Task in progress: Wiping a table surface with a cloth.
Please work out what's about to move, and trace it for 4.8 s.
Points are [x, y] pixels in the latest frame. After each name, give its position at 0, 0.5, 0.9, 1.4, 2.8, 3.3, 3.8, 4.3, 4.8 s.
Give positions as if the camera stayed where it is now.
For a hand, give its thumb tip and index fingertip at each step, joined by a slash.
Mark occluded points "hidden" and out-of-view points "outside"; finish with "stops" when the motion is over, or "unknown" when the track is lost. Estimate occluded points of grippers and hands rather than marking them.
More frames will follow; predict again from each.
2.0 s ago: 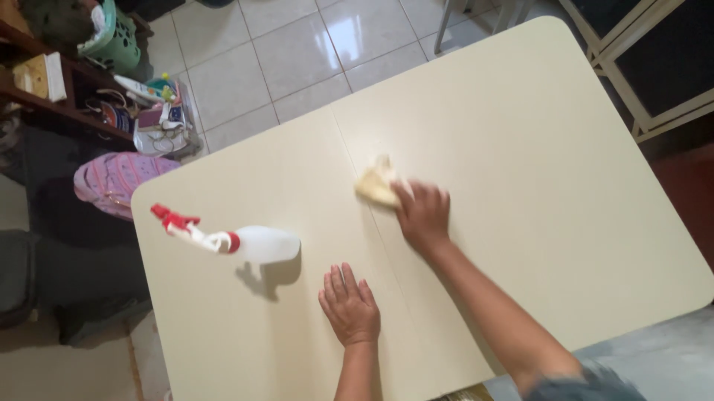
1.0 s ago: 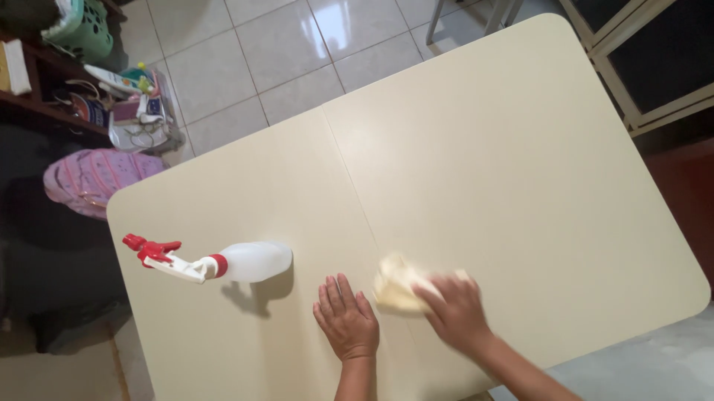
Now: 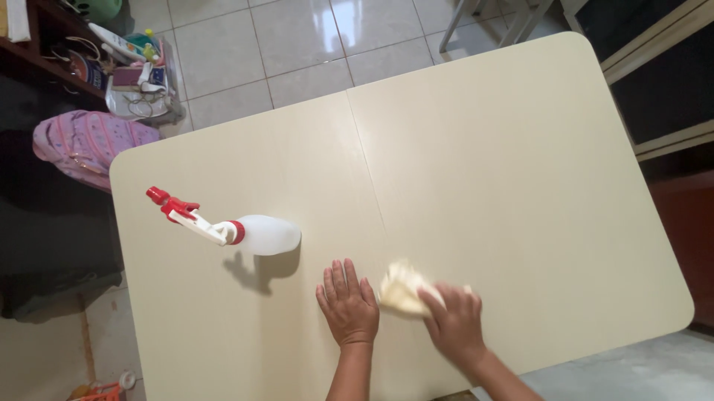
pale yellow cloth: [405, 288] [384, 242] [438, 193] [407, 304] [333, 177] [352, 107] [346, 289] [321, 347] [269, 143]
white spray bottle with red nozzle: [251, 234] [251, 234] [251, 234] [251, 234] [307, 340] [309, 357] [248, 358] [247, 365] [252, 374]
left hand: [364, 280]/[345, 260] [363, 280]/[344, 262] [363, 283]/[344, 264] [351, 288]/[332, 275] [326, 316]/[309, 291] [327, 331]/[316, 320] [261, 322]/[234, 309] [254, 327]/[228, 312] [272, 352]/[246, 338]
right hand: [425, 313]/[423, 291] [406, 267]/[403, 245] [453, 217]/[458, 197] [432, 317]/[424, 301] [360, 194]/[346, 181] [365, 133]/[365, 112] [378, 290]/[360, 283] [349, 356]/[328, 351] [279, 145]/[287, 167]

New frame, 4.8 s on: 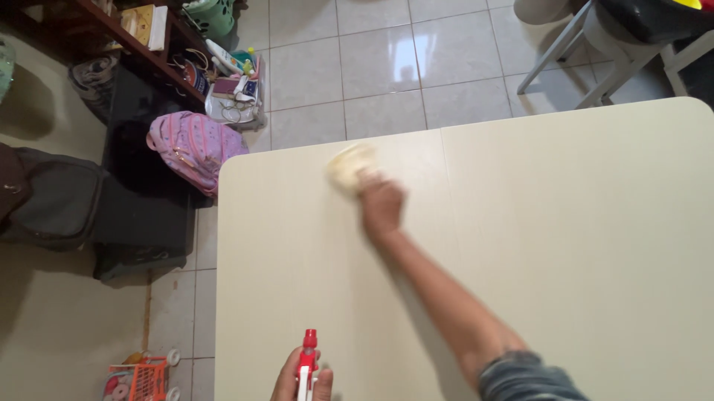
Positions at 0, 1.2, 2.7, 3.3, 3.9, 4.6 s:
pale yellow cloth: [353, 169] [486, 291] [566, 263] [575, 251] [588, 250] [519, 252]
white spray bottle with red nozzle: [305, 385] [352, 327] [360, 275] stops
left hand: [325, 368]/[301, 348] [360, 296]/[339, 272] [446, 327]/[430, 302] stops
right hand: [363, 173]/[363, 193] [503, 304]/[493, 292] [571, 293]/[579, 277] [575, 278]/[585, 263] [578, 276]/[599, 259] [527, 282]/[533, 261]

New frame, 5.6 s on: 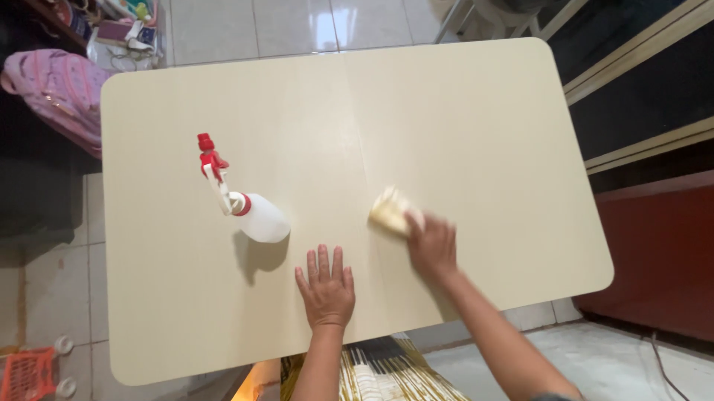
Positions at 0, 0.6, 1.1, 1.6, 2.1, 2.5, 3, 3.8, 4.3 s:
pale yellow cloth: [394, 213] [396, 276] [371, 191] [374, 218] [378, 256] [364, 190] [369, 306] [364, 297] [369, 257]
left hand: [347, 271]/[336, 249] [347, 269]/[336, 248] [348, 271]/[336, 249] [349, 268]/[337, 247] [347, 268]/[336, 247] [347, 269]/[335, 247] [324, 262]/[314, 243] stops
right hand: [407, 237]/[403, 216] [423, 297]/[410, 275] [393, 212]/[385, 188] [394, 236]/[388, 214] [402, 279]/[392, 256] [383, 207]/[376, 185] [395, 312]/[379, 295] [387, 320]/[375, 295] [369, 293]/[367, 262]

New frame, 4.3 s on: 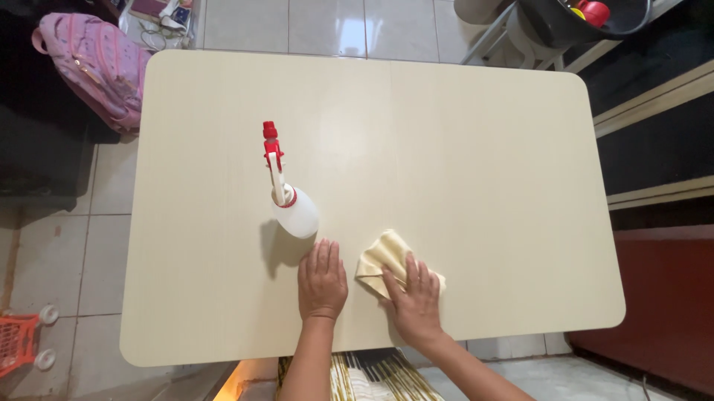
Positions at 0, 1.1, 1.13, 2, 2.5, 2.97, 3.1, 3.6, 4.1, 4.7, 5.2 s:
pale yellow cloth: [387, 264] [372, 176] [373, 167] [378, 157] [381, 304] [372, 159] [371, 213] [376, 208] [380, 284] [375, 166] [381, 291]
right hand: [383, 300]/[386, 268] [385, 198]/[374, 184] [383, 194]/[374, 179] [385, 181]/[378, 167] [397, 327]/[384, 312] [380, 190]/[374, 174] [384, 234]/[375, 220] [390, 229]/[380, 215] [397, 307]/[384, 293] [383, 193]/[377, 177] [401, 308]/[386, 295]

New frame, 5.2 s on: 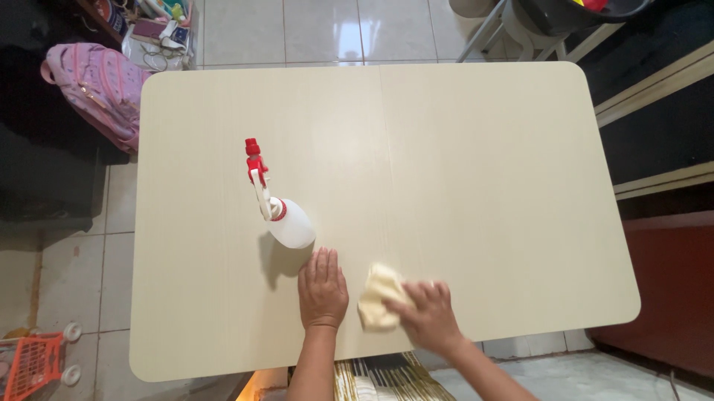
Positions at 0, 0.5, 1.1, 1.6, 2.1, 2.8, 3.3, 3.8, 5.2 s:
pale yellow cloth: [382, 297] [366, 215] [372, 183] [390, 310] [381, 175] [430, 170] [391, 256] [384, 254] [422, 246]
right hand: [403, 313]/[386, 301] [380, 237]/[371, 222] [384, 206]/[374, 192] [409, 322]/[398, 311] [385, 202]/[386, 184] [430, 194]/[431, 177] [412, 272]/[397, 260] [399, 277]/[389, 261] [429, 269]/[427, 255]

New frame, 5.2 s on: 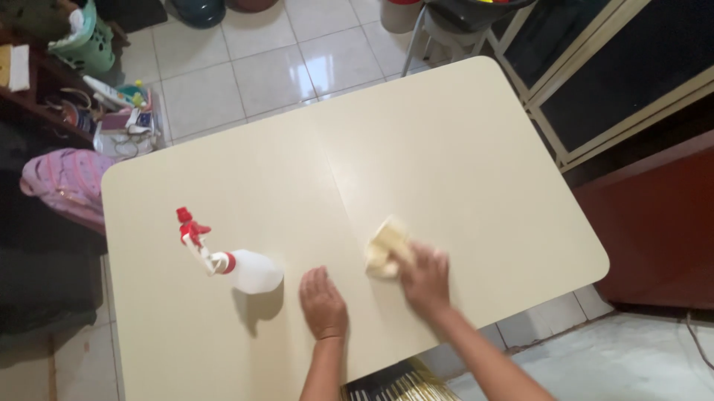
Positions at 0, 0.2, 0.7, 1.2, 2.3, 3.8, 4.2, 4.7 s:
pale yellow cloth: [388, 248] [416, 299] [379, 210] [453, 126] [328, 244] [348, 199] [367, 268] [358, 238]
left hand: [328, 283]/[320, 269] [357, 268]/[344, 250] [359, 272]/[344, 254] [362, 279]/[348, 258] [342, 290]/[329, 276] [348, 215]/[337, 191] [364, 288]/[359, 261] [357, 259]/[349, 233]
right hand: [401, 268]/[395, 255] [428, 314]/[417, 300] [389, 230]/[385, 216] [448, 141]/[462, 132] [347, 259]/[333, 250] [395, 225]/[400, 204] stops

